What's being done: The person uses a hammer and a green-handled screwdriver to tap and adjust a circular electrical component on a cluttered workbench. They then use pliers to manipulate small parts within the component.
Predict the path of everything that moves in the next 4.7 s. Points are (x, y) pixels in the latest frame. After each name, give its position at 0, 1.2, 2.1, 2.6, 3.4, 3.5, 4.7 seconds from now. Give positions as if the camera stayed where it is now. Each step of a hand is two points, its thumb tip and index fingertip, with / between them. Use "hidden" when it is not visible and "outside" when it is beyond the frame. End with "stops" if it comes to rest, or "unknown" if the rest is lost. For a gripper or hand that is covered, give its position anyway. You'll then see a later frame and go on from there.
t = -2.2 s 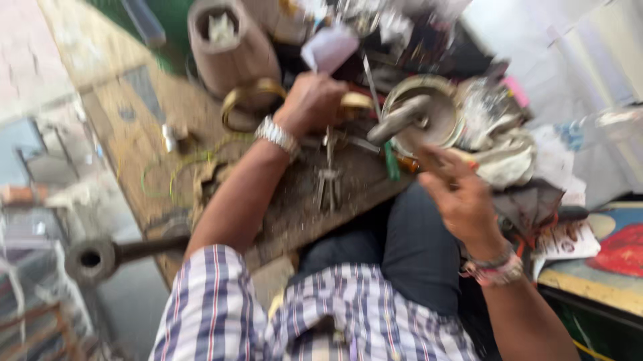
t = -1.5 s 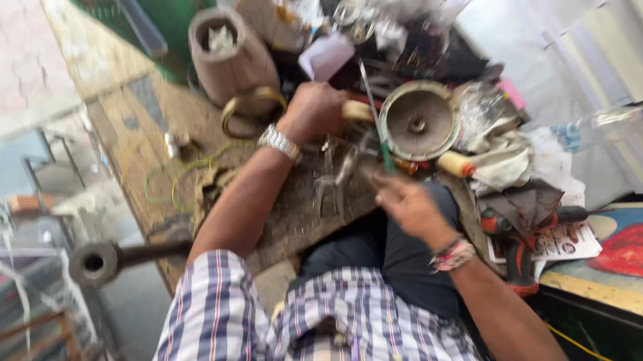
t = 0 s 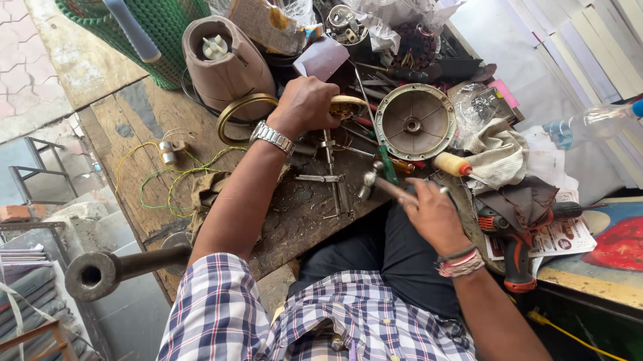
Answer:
ball-peen hammer with wooden handle: (390, 189) (381, 185) (384, 177) (401, 132) (372, 161) (395, 146) (372, 171)
right hand: (403, 199)/(408, 180) (387, 202)/(386, 181) (388, 198)/(392, 174) (410, 165)/(413, 135) (382, 184)/(384, 160) (393, 175)/(399, 150) (385, 190)/(385, 168)

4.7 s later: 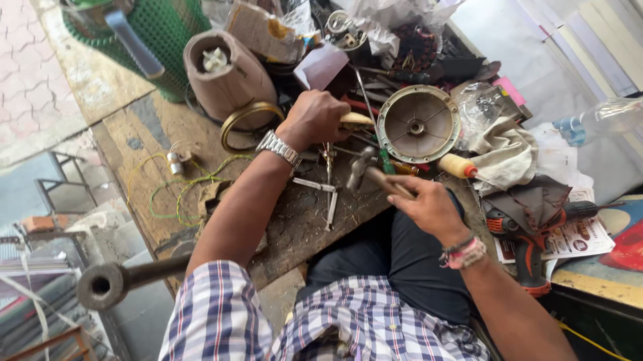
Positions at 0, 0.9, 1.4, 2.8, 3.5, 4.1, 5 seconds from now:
ball-peen hammer with wooden handle: (378, 178) (391, 201) (382, 210) (389, 221) (389, 221) (378, 212) (387, 218)
three-jaw metal bearing puller: (330, 193) (330, 193) (330, 193) (342, 190) (337, 192) (339, 194) (330, 190)
right hand: (391, 197)/(391, 175) (395, 216)/(400, 197) (390, 224)/(390, 208) (359, 216)/(345, 222) (351, 216)/(325, 241) (375, 222)/(381, 197) (327, 207)/(322, 200)

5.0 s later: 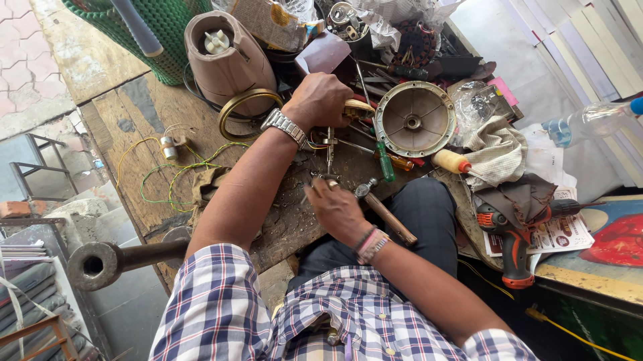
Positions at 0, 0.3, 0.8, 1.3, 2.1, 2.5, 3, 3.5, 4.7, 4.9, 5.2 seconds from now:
ball-peen hammer with wooden handle: (382, 212) (382, 212) (382, 212) (395, 191) (383, 151) (390, 145) (373, 169) (392, 151) (370, 190) (407, 166) (376, 207)
three-jaw metal bearing puller: (327, 180) (323, 181) (307, 221) stops
right hand: (322, 198)/(317, 191) (316, 199)/(310, 193) (366, 215)/(350, 196) (404, 207)/(400, 175) (387, 177)/(392, 155) (383, 182)/(386, 161) (385, 179)/(388, 157) (400, 178)/(406, 158) (379, 198)/(382, 180) (408, 194)/(417, 173) (382, 222)/(384, 205)

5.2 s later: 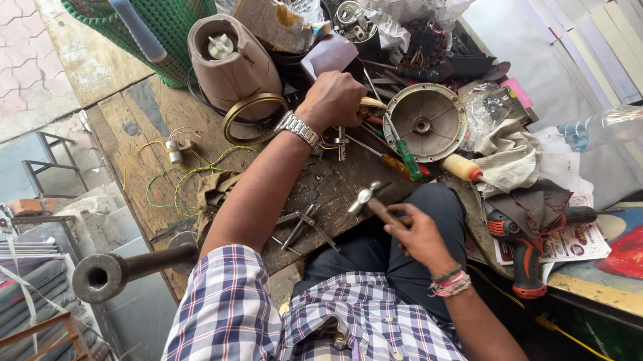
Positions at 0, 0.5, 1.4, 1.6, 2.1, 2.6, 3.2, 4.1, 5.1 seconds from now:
ball-peen hammer with wooden handle: (382, 212) (381, 213) (379, 212) (377, 211) (395, 211) (421, 179) (420, 189) stops
round motor housing with copper-wound stator: (361, 106) (349, 99) (317, 130) (310, 164) (333, 203) (340, 165) (336, 166) (332, 168) (338, 171)
left hand: (356, 118)/(353, 105) (354, 105)/(344, 95) (286, 96)/(294, 115) (271, 144)/(285, 154) (300, 173)/(314, 178) (313, 145)/(305, 140) (332, 183)/(327, 178) (338, 193)/(330, 184) (328, 189)/(328, 180)
right hand: (388, 227)/(390, 209) (385, 214)/(388, 198) (371, 208)/(375, 189) (377, 210)/(374, 190) (406, 213)/(388, 204) (408, 181)/(402, 171) (347, 195)/(348, 186) (339, 167)/(340, 167) (339, 200)/(342, 191)

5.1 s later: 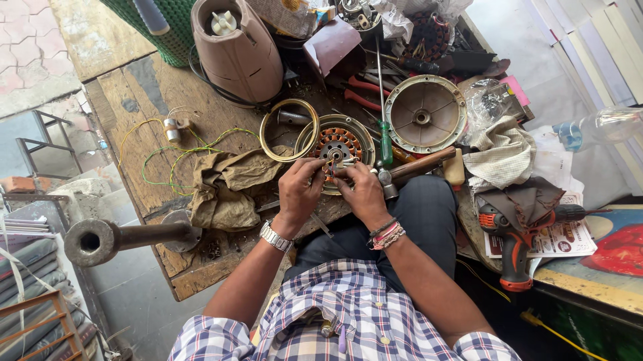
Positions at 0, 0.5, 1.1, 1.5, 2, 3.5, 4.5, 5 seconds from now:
left hand: (325, 169)/(325, 159) (340, 150)/(340, 144) (328, 146)/(327, 147) (347, 167)/(349, 174) (343, 176)/(339, 175) (334, 165)/(333, 157) (329, 176)/(329, 168) (341, 155)/(342, 146)
right hand: (335, 182)/(338, 173) (336, 179)/(340, 173) (341, 152)/(346, 147) (345, 152)/(350, 149) (350, 148)/(352, 143) (339, 180)/(340, 174) (344, 148)/(346, 146) (346, 139)/(344, 137)

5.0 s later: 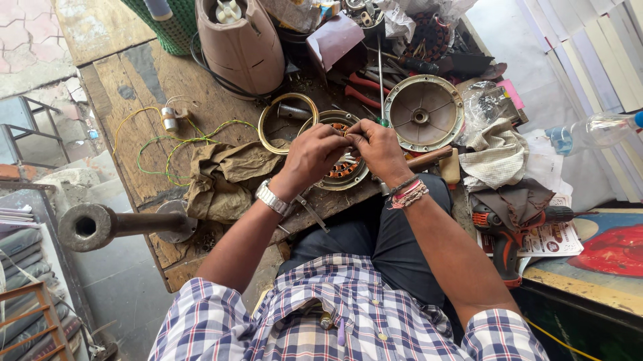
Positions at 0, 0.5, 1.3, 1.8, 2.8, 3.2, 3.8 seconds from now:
left hand: (345, 151)/(346, 142) (347, 151)/(348, 143) (343, 150)/(338, 145) (332, 147)/(329, 143) (337, 149)/(341, 149) (338, 149)/(340, 148) (295, 160)/(291, 165)
right hand: (349, 136)/(348, 134) (351, 137)/(349, 136) (340, 159)/(345, 150) (350, 157)/(346, 151) (348, 154)/(340, 150) (346, 153)/(342, 150) (388, 179)/(389, 169)

